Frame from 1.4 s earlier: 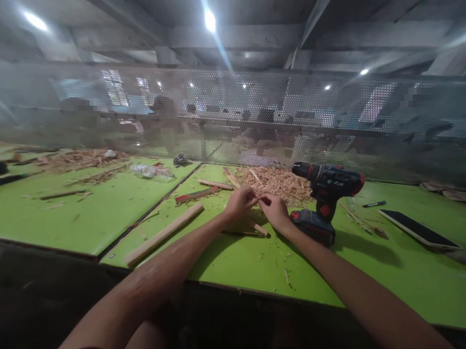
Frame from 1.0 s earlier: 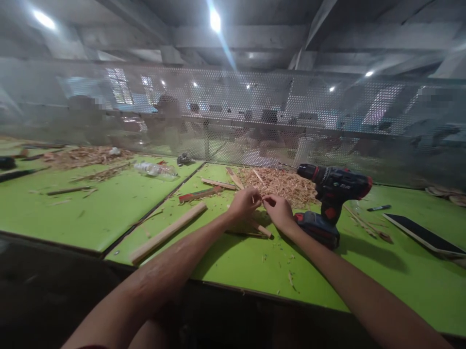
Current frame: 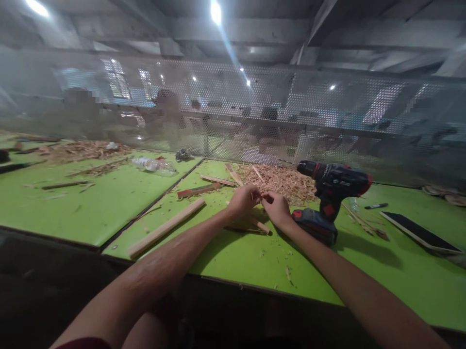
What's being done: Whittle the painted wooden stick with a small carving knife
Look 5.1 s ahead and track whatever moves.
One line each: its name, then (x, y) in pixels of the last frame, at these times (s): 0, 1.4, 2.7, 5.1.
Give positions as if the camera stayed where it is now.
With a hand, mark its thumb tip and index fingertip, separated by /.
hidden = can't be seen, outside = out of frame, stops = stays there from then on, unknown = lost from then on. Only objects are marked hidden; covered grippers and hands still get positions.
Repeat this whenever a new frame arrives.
red and green painted wooden stick: (197, 191) (197, 191) (197, 191) (220, 155)
short plain wooden dowel: (259, 225) (259, 225) (259, 225) (255, 195)
left hand: (259, 198)/(259, 200) (258, 199)/(258, 200) (258, 197)/(258, 201) (217, 155)/(215, 160)

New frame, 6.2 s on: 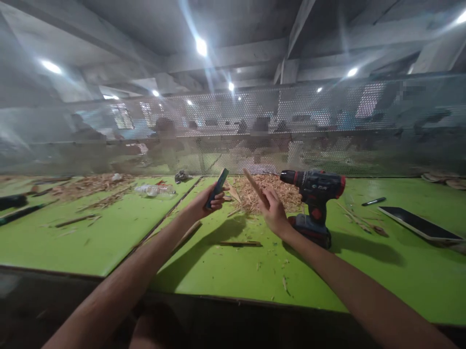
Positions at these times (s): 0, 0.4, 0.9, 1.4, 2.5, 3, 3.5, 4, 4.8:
red and green painted wooden stick: (217, 188) (231, 199) (227, 202) (226, 203) (227, 196) (222, 197) (217, 195) (213, 195) (231, 199)
short plain wooden dowel: (257, 189) (257, 186) (256, 196) (243, 203) (250, 194) (244, 205) (241, 209) (230, 216) (230, 216)
thin dark carving knife: (237, 243) (237, 243) (237, 243) (237, 243) (237, 243) (237, 243) (237, 243) (235, 236) (242, 204)
left hand: (219, 183)/(227, 189) (234, 200)/(237, 205) (235, 206)/(229, 209) (235, 204)/(231, 208) (230, 206)/(228, 202) (224, 205)/(220, 202) (221, 202)/(217, 200) (216, 193)/(216, 199) (228, 200)/(232, 204)
right hand: (260, 200)/(256, 195) (260, 198)/(258, 199) (260, 203)/(259, 206) (257, 206)/(258, 209) (261, 201)/(262, 202) (258, 211)/(257, 206) (258, 217)/(256, 214) (245, 236)/(247, 236) (253, 207)/(248, 203)

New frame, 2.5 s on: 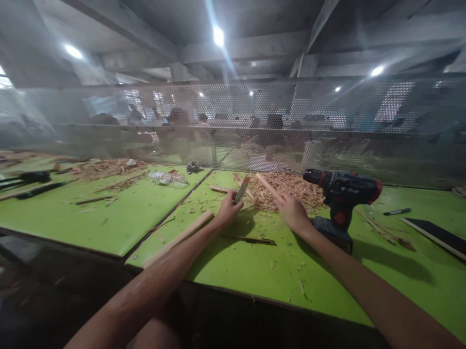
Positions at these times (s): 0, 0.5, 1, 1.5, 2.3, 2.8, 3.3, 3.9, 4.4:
red and green painted wooden stick: (240, 191) (235, 191) (230, 189) (227, 188) (245, 194) (247, 194) (246, 195) (246, 196) (250, 194)
short plain wooden dowel: (272, 191) (265, 201) (263, 205) (264, 211) stops
thin dark carving knife: (249, 239) (249, 239) (249, 239) (250, 232) (257, 200) (263, 198) (271, 192) (273, 194) (282, 188)
left hand: (243, 201)/(241, 196) (236, 199)/(233, 196) (234, 196)/(230, 194) (229, 186)/(228, 193) (243, 195)/(245, 199) (245, 197)/(248, 199) (245, 198)/(248, 201) stops
right hand: (276, 199)/(276, 201) (272, 209)/(270, 204) (271, 215)/(268, 212) (258, 233)/(259, 232) (268, 204)/(261, 200) (274, 206)/(267, 196) (279, 199)/(273, 194) (280, 200)/(274, 196) (289, 197)/(286, 198)

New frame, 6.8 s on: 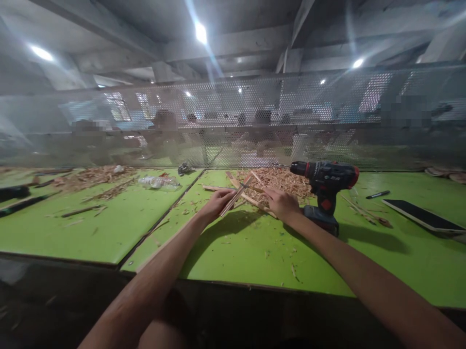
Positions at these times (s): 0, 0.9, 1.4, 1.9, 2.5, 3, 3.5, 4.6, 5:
thin dark carving knife: (256, 190) (259, 188) (252, 194) (259, 187) (267, 179) (253, 193) stops

